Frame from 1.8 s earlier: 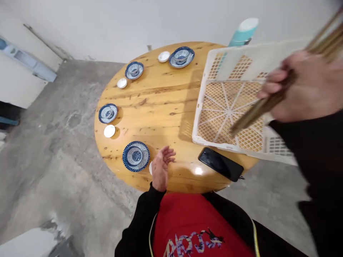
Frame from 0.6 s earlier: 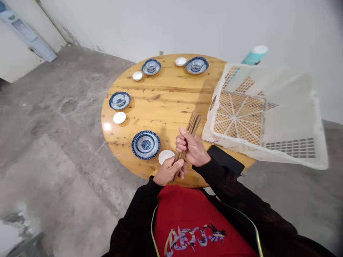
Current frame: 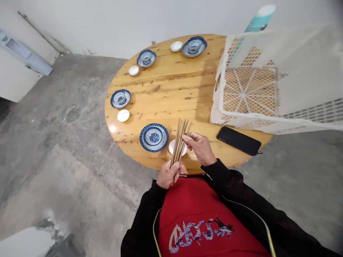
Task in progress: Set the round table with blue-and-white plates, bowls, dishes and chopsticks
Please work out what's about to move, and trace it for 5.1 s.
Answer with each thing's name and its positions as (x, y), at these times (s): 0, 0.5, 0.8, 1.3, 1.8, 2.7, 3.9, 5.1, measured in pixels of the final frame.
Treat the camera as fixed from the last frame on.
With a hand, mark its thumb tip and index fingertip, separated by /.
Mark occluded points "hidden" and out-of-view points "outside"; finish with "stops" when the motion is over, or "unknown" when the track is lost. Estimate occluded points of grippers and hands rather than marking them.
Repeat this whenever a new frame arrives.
bunch of wooden chopsticks: (178, 144) (173, 152) (167, 159) (157, 161) (146, 163) (160, 159) (149, 169) (161, 159)
pair of wooden chopsticks: hidden (185, 151) (193, 156) (220, 154) (201, 154) (181, 146) (178, 147) (178, 147)
left hand: (181, 161)/(181, 165) (180, 168)/(178, 174) (177, 169)/(175, 173) (165, 161)/(167, 161) (156, 162)/(158, 166) (175, 169)/(173, 167) (164, 173)/(165, 173) (170, 172)/(170, 175)
right hand: (181, 136)/(188, 144) (184, 146)/(186, 149) (194, 142)/(198, 146) (225, 142)/(229, 145) (205, 146)/(205, 146) (181, 137)/(184, 138) (193, 128)/(195, 133) (182, 132)/(184, 136)

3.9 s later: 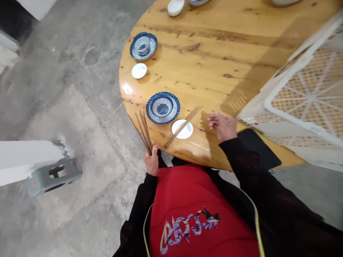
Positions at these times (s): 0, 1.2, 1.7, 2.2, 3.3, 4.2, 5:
bunch of wooden chopsticks: (144, 134) (160, 130) (163, 128) (160, 128) (114, 134) (100, 90) (115, 58)
pair of wooden chopsticks: hidden hidden hidden hidden (121, 129) (108, 85) (124, 63)
left hand: (157, 144)/(158, 144) (163, 145)/(162, 147) (166, 143)/(164, 146) (164, 143)/(162, 147) (110, 145)/(122, 147) (98, 98)/(104, 104) (111, 65)/(113, 72)
right hand: (212, 111)/(211, 117) (196, 112)/(197, 116) (193, 111)/(196, 117) (197, 112)/(198, 117) (106, 129)/(119, 130) (100, 72)/(109, 82) (122, 53)/(125, 63)

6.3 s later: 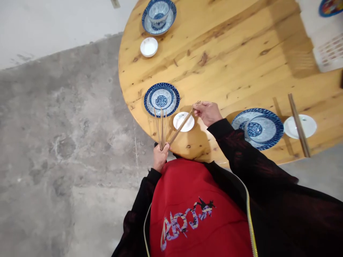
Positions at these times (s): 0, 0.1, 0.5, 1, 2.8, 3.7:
bunch of wooden chopsticks: (162, 131) (162, 130) (163, 131) (155, 134) (94, 113) (101, 48)
pair of wooden chopsticks: hidden hidden hidden hidden (130, 78) (137, 66)
left hand: (170, 143)/(169, 145) (170, 143)/(169, 145) (170, 144)/(170, 143) (164, 144)/(163, 144) (95, 122)/(106, 125) (106, 60)/(108, 71)
right hand: (188, 105)/(195, 108) (188, 103)/(195, 106) (190, 100)/(196, 102) (193, 98)/(199, 102) (111, 79)/(118, 81) (136, 44)/(140, 60)

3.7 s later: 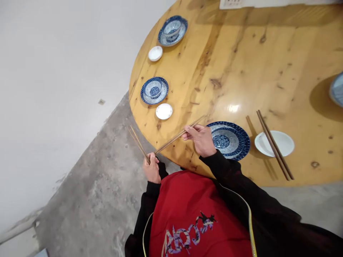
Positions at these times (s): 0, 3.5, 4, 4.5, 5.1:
bunch of wooden chopsticks: (140, 146) (108, 142) (103, 131) (112, 100) (126, 73)
pair of wooden chopsticks: (180, 135) (168, 112) stops
left hand: (153, 152)/(154, 157) (112, 149)/(119, 146) (105, 139)/(112, 137) (108, 108)/(117, 112) (120, 84)/(126, 95)

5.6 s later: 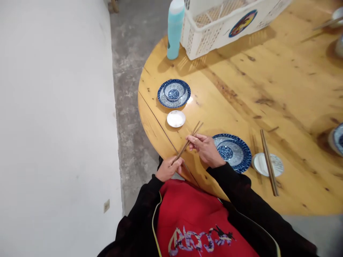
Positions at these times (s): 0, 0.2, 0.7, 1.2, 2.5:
bunch of wooden chopsticks: (187, 143) (184, 133) (180, 129) (180, 117) (177, 116)
left hand: (183, 159)/(184, 163) (168, 147)/(169, 149) (163, 140)/(165, 145) (162, 129)/(163, 135) (160, 127)/(161, 132)
right hand: (187, 136)/(188, 140) (185, 124)/(188, 130) (183, 119)/(187, 125) (184, 108)/(188, 114) (181, 108)/(186, 112)

